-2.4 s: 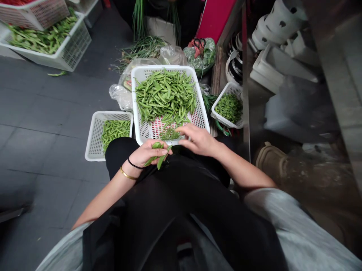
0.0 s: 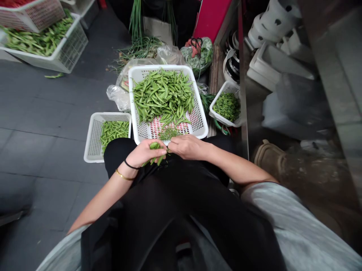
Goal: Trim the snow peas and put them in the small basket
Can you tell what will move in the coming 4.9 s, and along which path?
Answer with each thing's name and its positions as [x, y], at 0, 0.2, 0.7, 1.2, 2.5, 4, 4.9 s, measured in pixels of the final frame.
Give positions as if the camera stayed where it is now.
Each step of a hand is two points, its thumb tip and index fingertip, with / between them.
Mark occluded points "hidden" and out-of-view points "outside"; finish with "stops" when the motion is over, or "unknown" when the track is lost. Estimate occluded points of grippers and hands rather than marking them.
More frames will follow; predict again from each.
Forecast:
handful of snow peas: [157, 153] [160, 158] [95, 128] hidden hidden hidden hidden
handful of snow peas: hidden hidden hidden hidden [166, 160] [164, 149] [159, 160]
left hand: [168, 153]/[166, 152] [169, 161]/[167, 159] [97, 119]/[96, 122] unknown
right hand: [169, 152]/[172, 152] [169, 156]/[174, 159] [181, 141]/[179, 138] [183, 120]/[184, 120] [169, 155]/[172, 160] [163, 150]/[171, 153] [168, 161]/[174, 166]

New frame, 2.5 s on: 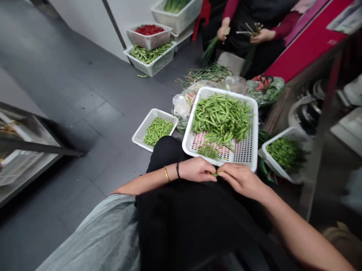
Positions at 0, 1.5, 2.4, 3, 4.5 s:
handful of snow peas: [215, 174] [212, 162] [206, 170] [205, 165] [207, 142]
left hand: [219, 181]/[214, 181] [214, 160]/[216, 156] [209, 171]/[216, 165] [213, 173]/[208, 172] [218, 143]/[210, 145]
right hand: [221, 171]/[220, 177] [212, 163]/[215, 169] [216, 175]/[217, 183] [213, 167]/[213, 172] [214, 152]/[215, 152]

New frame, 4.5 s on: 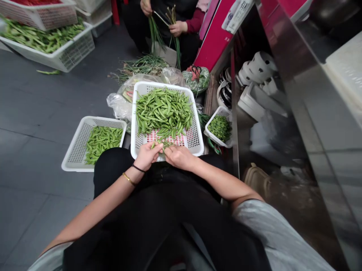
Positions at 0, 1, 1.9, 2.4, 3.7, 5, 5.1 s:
handful of snow peas: [157, 146] [159, 161] [138, 149] [151, 157] [122, 151] [160, 176] [162, 173]
left hand: [165, 144]/[160, 149] [163, 165]/[162, 169] [152, 146]/[148, 149] [163, 152]/[157, 155] [126, 139]/[132, 142] [170, 173]/[166, 174] [171, 171]/[166, 172]
right hand: [166, 153]/[168, 152] [164, 162]/[166, 163] [173, 136]/[177, 135] [166, 163]/[169, 163] [171, 145]/[171, 146] [172, 171]/[172, 172] [169, 167]/[173, 168]

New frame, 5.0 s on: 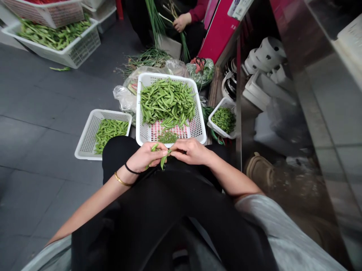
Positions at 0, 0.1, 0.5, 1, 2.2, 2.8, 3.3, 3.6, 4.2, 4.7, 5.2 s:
handful of snow peas: [161, 155] [163, 153] [146, 139] [159, 153] [151, 143] [154, 149] [156, 155] [159, 158] [122, 131] [147, 145] [146, 148]
left hand: [170, 152]/[167, 154] [171, 150]/[167, 152] [158, 135]/[153, 137] [169, 157]/[165, 159] [162, 136]/[159, 140] [162, 140]/[158, 145] [166, 151]/[167, 155] [169, 159]/[165, 158] [126, 120]/[126, 130] [157, 136]/[152, 141] [159, 139]/[154, 143]
right hand: [172, 152]/[172, 154] [169, 148]/[173, 151] [182, 136]/[183, 137] [167, 150]/[171, 155] [175, 130]/[174, 128] [169, 155]/[170, 157] [177, 142]/[176, 136] [169, 153]/[172, 157] [178, 134]/[181, 131] [187, 125]/[189, 125] [184, 125]/[186, 127]

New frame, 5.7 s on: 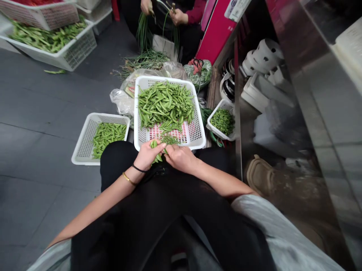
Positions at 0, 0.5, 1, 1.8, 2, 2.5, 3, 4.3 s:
handful of snow peas: [157, 151] [161, 158] [160, 161] [140, 147] [151, 148] [157, 122] [157, 145] [167, 164]
left hand: [167, 144]/[161, 146] [172, 153]/[168, 151] [172, 161]/[169, 160] [151, 140]/[148, 143] [163, 142]/[161, 140] [167, 121]/[163, 121] [167, 137]/[163, 141] [174, 167]/[171, 167]
right hand: [166, 153]/[169, 151] [174, 161]/[175, 162] [171, 158]/[174, 162] [178, 128]/[180, 128] [173, 137]/[175, 138] [170, 127]/[171, 124] [166, 152]/[171, 156] [173, 161]/[175, 164]

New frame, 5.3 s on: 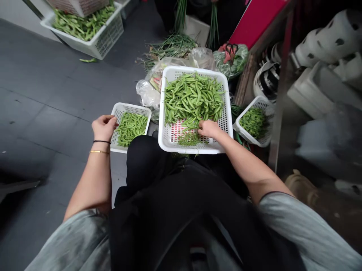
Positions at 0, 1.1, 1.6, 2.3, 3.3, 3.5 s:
handful of snow peas: hidden [194, 149] [196, 143] [188, 149] [181, 131] [192, 142]
right hand: [200, 131]/[200, 128] [219, 136]/[219, 141] [199, 143]/[198, 146] [195, 147]/[197, 149] [196, 134]/[198, 133] [198, 145]/[199, 147]

